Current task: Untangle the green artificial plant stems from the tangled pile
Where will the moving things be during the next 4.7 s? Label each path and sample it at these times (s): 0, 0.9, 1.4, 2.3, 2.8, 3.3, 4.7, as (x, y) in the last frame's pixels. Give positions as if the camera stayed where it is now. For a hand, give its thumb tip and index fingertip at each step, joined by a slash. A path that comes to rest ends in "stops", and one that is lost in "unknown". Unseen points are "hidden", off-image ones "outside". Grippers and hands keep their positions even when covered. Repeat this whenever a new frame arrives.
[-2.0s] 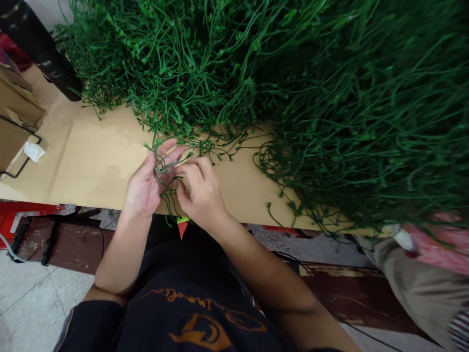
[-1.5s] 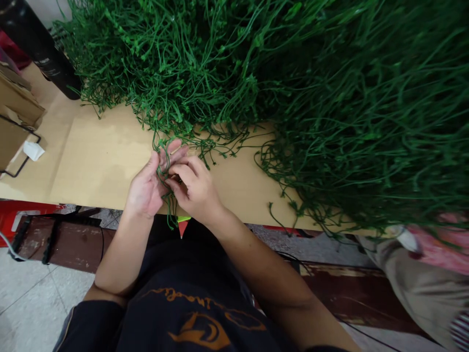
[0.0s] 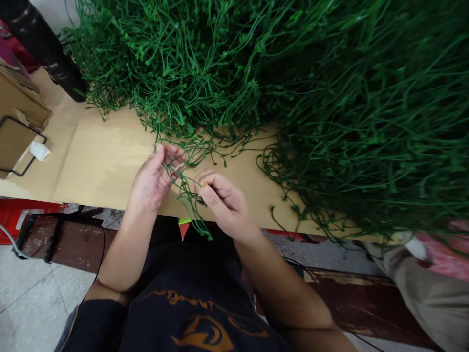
small tangled bunch of green plastic stems: (185, 188) (193, 180) (200, 180) (194, 187) (195, 180) (192, 172) (168, 181)
left hand: (161, 144)/(176, 148) (187, 171)/(186, 174) (201, 175)/(192, 187) (194, 178)/(190, 186) (190, 177)/(185, 190) (188, 172)/(181, 187) (147, 127)/(159, 150)
right hand: (200, 188)/(201, 200) (201, 163)/(222, 180) (204, 158)/(220, 178) (187, 190)/(189, 180) (197, 173)/(206, 188) (195, 148)/(209, 168) (267, 160)/(264, 163)

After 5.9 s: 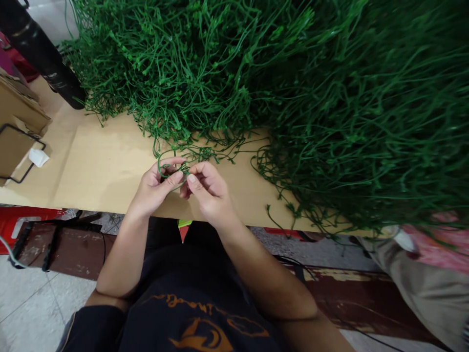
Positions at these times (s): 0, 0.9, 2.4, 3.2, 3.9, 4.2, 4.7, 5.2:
small tangled bunch of green plastic stems: (180, 170) (172, 178) (160, 177) (162, 177) (168, 176) (158, 171) (166, 176) (166, 180)
left hand: (186, 174)/(185, 162) (179, 177)/(175, 184) (166, 164)/(159, 172) (160, 165)/(156, 174) (169, 167)/(163, 175) (162, 160)/(155, 169) (165, 162)/(159, 170) (170, 165)/(164, 173)
right hand: (188, 175)/(190, 181) (176, 186)/(185, 193) (160, 194)/(169, 209) (162, 176)/(170, 182) (172, 177)/(182, 189) (163, 229)/(172, 239) (203, 182)/(203, 193) (167, 192)/(176, 200)

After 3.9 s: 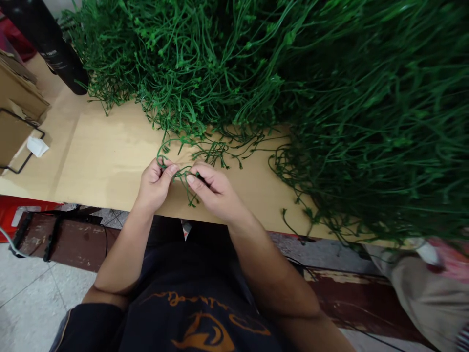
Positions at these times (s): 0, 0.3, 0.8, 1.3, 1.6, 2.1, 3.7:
small tangled bunch of green plastic stems: (180, 174) (167, 167) (178, 174) (177, 178) (179, 182) (188, 174) (36, 219)
left hand: (183, 165)/(173, 172) (172, 155)/(164, 165) (177, 159)/(169, 167) (183, 161)/(175, 169) (187, 165)/(179, 174) (169, 162)/(164, 170) (14, 232)/(28, 242)
right hand: (186, 176)/(195, 188) (179, 236)/(187, 246) (223, 183)/(219, 195) (178, 191)/(187, 200) (184, 207)/(197, 220) (232, 194)/(230, 210) (215, 154)/(211, 147)

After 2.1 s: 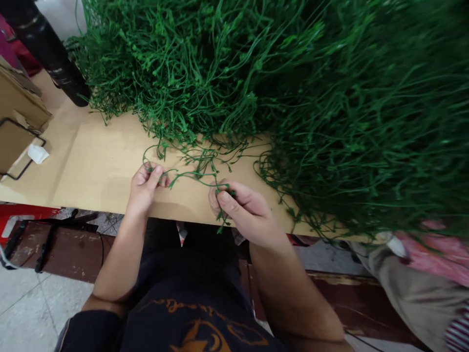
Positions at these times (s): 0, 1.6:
small tangled bunch of green plastic stems: (180, 176) (37, 220)
left hand: (163, 167)/(158, 174) (16, 232)/(27, 243)
right hand: (217, 192)/(217, 207) (205, 160)/(202, 154)

